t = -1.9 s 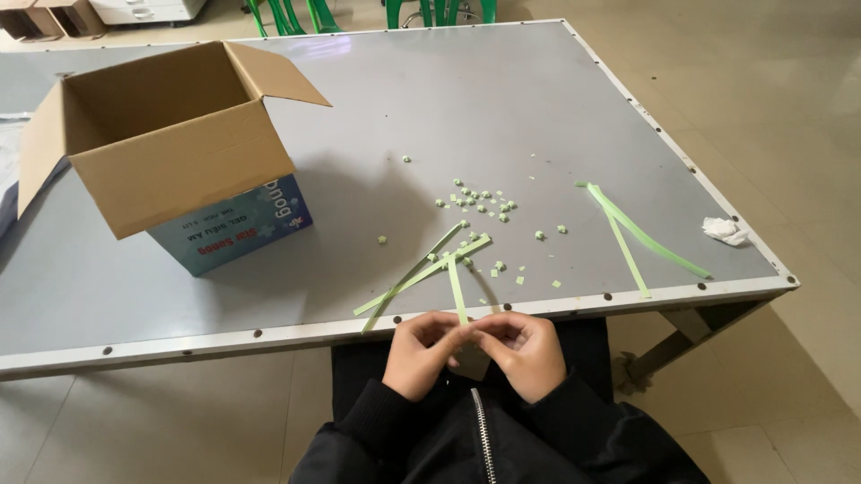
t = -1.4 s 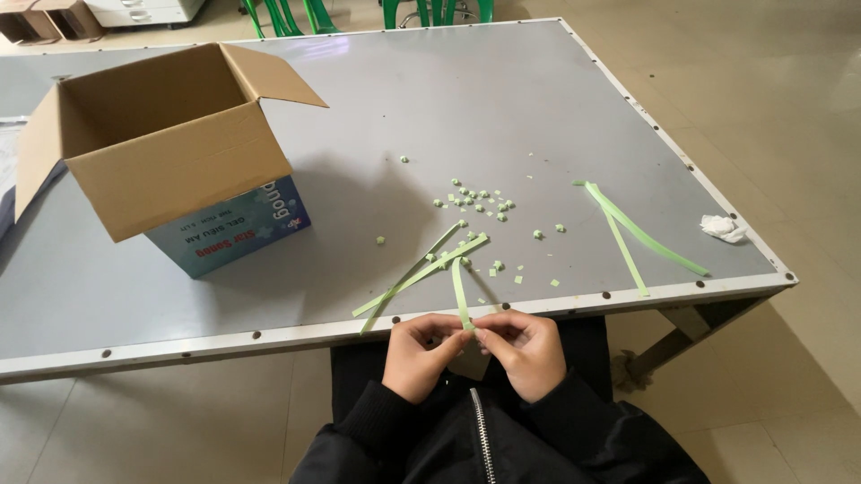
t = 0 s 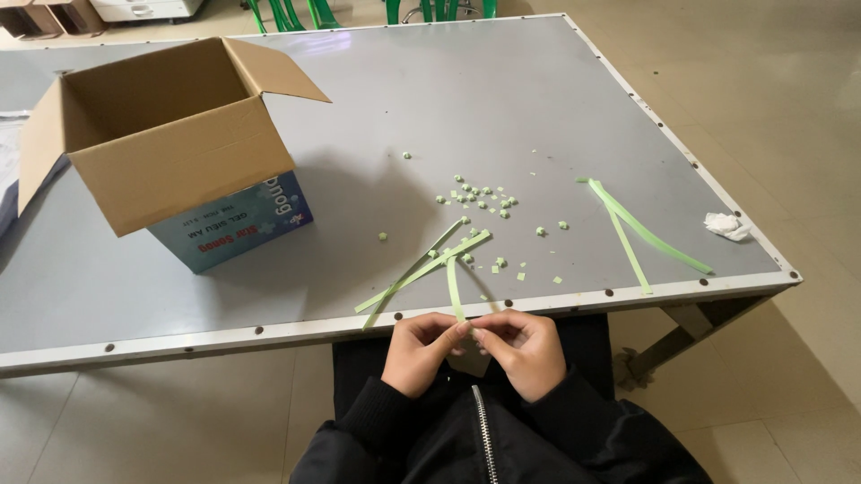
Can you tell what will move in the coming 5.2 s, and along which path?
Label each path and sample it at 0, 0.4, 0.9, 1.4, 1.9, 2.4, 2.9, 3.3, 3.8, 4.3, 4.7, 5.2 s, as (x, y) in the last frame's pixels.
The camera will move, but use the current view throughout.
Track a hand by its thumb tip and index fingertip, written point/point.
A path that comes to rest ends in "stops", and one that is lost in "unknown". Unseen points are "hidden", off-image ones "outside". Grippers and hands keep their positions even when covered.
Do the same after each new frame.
light green paper strip for a lucky star: (456, 296) (455, 304) (465, 306) (465, 305) (496, 367) (510, 378) (515, 381) (516, 382) (468, 335) (473, 337) (470, 328) (468, 330)
left hand: (467, 326)/(471, 331) (466, 328)/(467, 335) (476, 334)/(476, 342) (479, 339)/(476, 343) (472, 342)/(479, 334) (467, 329)/(473, 321) (471, 330)/(477, 327) (467, 322)/(471, 323) (463, 325)/(465, 336) (465, 336)/(476, 337) (463, 325)/(470, 331) (462, 319)/(468, 324)
right hand: (474, 332)/(470, 325) (479, 336)/(472, 323) (477, 340)/(477, 334) (479, 341)/(488, 343) (498, 329)/(499, 354) (475, 333)/(476, 330) (476, 330)/(475, 329) (474, 330)/(472, 323) (473, 336)/(471, 328) (472, 337)/(484, 338) (471, 333)/(478, 331) (471, 332)/(472, 325)

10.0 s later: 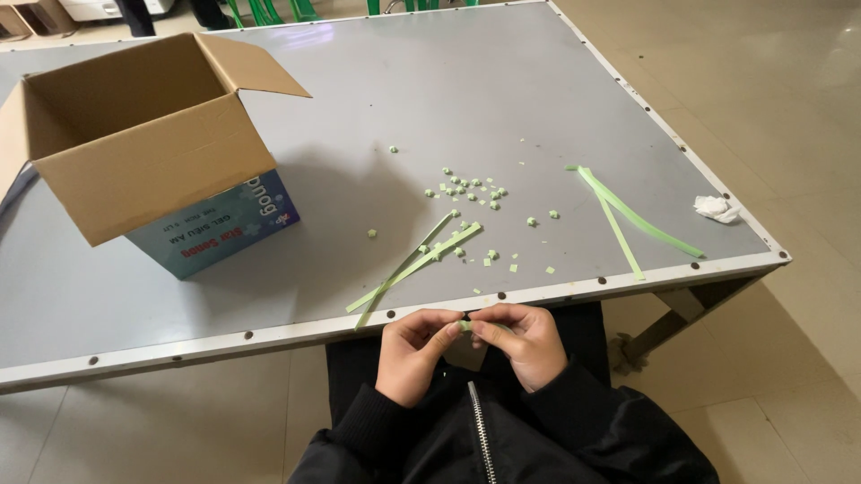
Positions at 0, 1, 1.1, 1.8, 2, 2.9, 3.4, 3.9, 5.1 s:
light green paper strip for a lucky star: (465, 325) (464, 323) (464, 323) (460, 325) (468, 324) (474, 322) (477, 318) (486, 317) (469, 323)
left hand: (458, 327)/(459, 318) (453, 317)/(461, 318) (454, 317)/(461, 319) (456, 323)/(471, 325) (461, 324)/(469, 318) (460, 323)/(478, 308) (455, 315)/(464, 314) (459, 324)/(472, 323) (460, 325)/(463, 320)

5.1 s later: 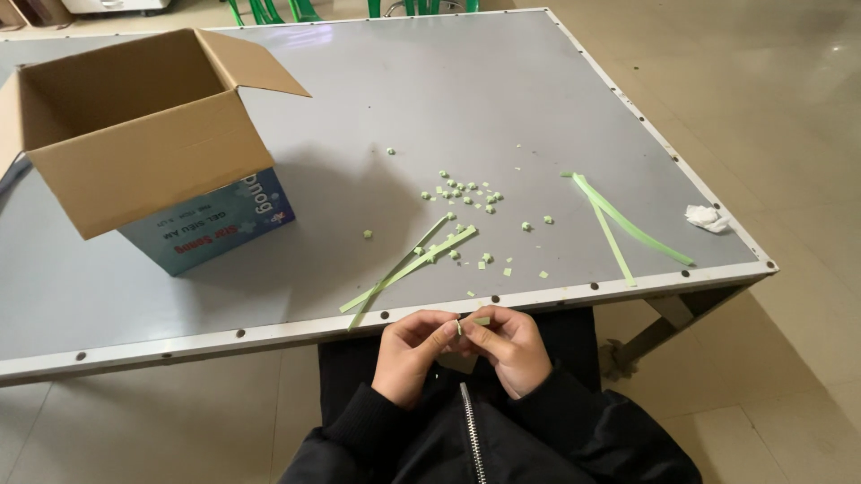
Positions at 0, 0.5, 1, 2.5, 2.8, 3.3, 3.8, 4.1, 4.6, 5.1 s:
left hand: (455, 327)/(458, 323) (447, 320)/(457, 318) (447, 320)/(458, 321) (456, 324)/(458, 317) (455, 325)/(459, 319) (456, 325)/(471, 305) (455, 322)/(443, 289) (458, 322)/(450, 299) (460, 325)/(455, 312) (456, 333)/(451, 327)
right hand: (465, 326)/(462, 330) (466, 320)/(464, 326) (465, 322)/(461, 325) (469, 318)/(467, 323) (466, 318)/(464, 326) (463, 320)/(461, 322) (468, 316)/(465, 306) (454, 334)/(460, 309) (458, 326)/(458, 310) (458, 329)/(455, 315)

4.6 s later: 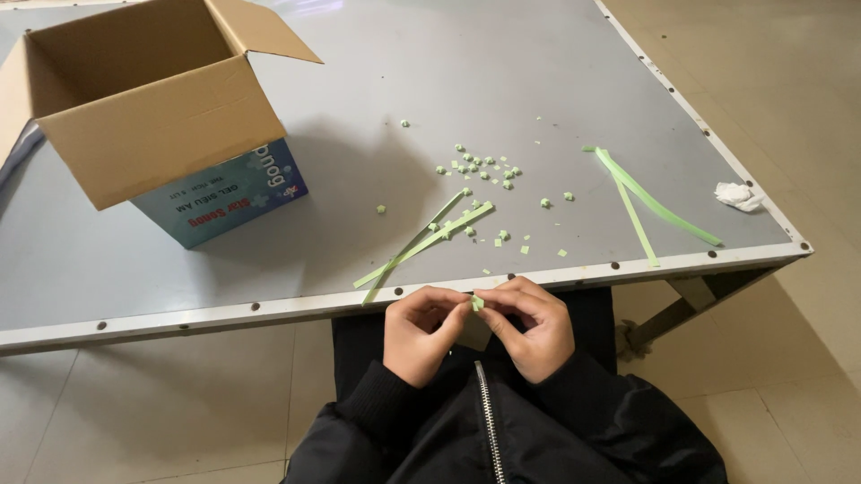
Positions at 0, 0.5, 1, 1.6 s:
left hand: (474, 306)/(470, 292) (471, 314)/(465, 308) stops

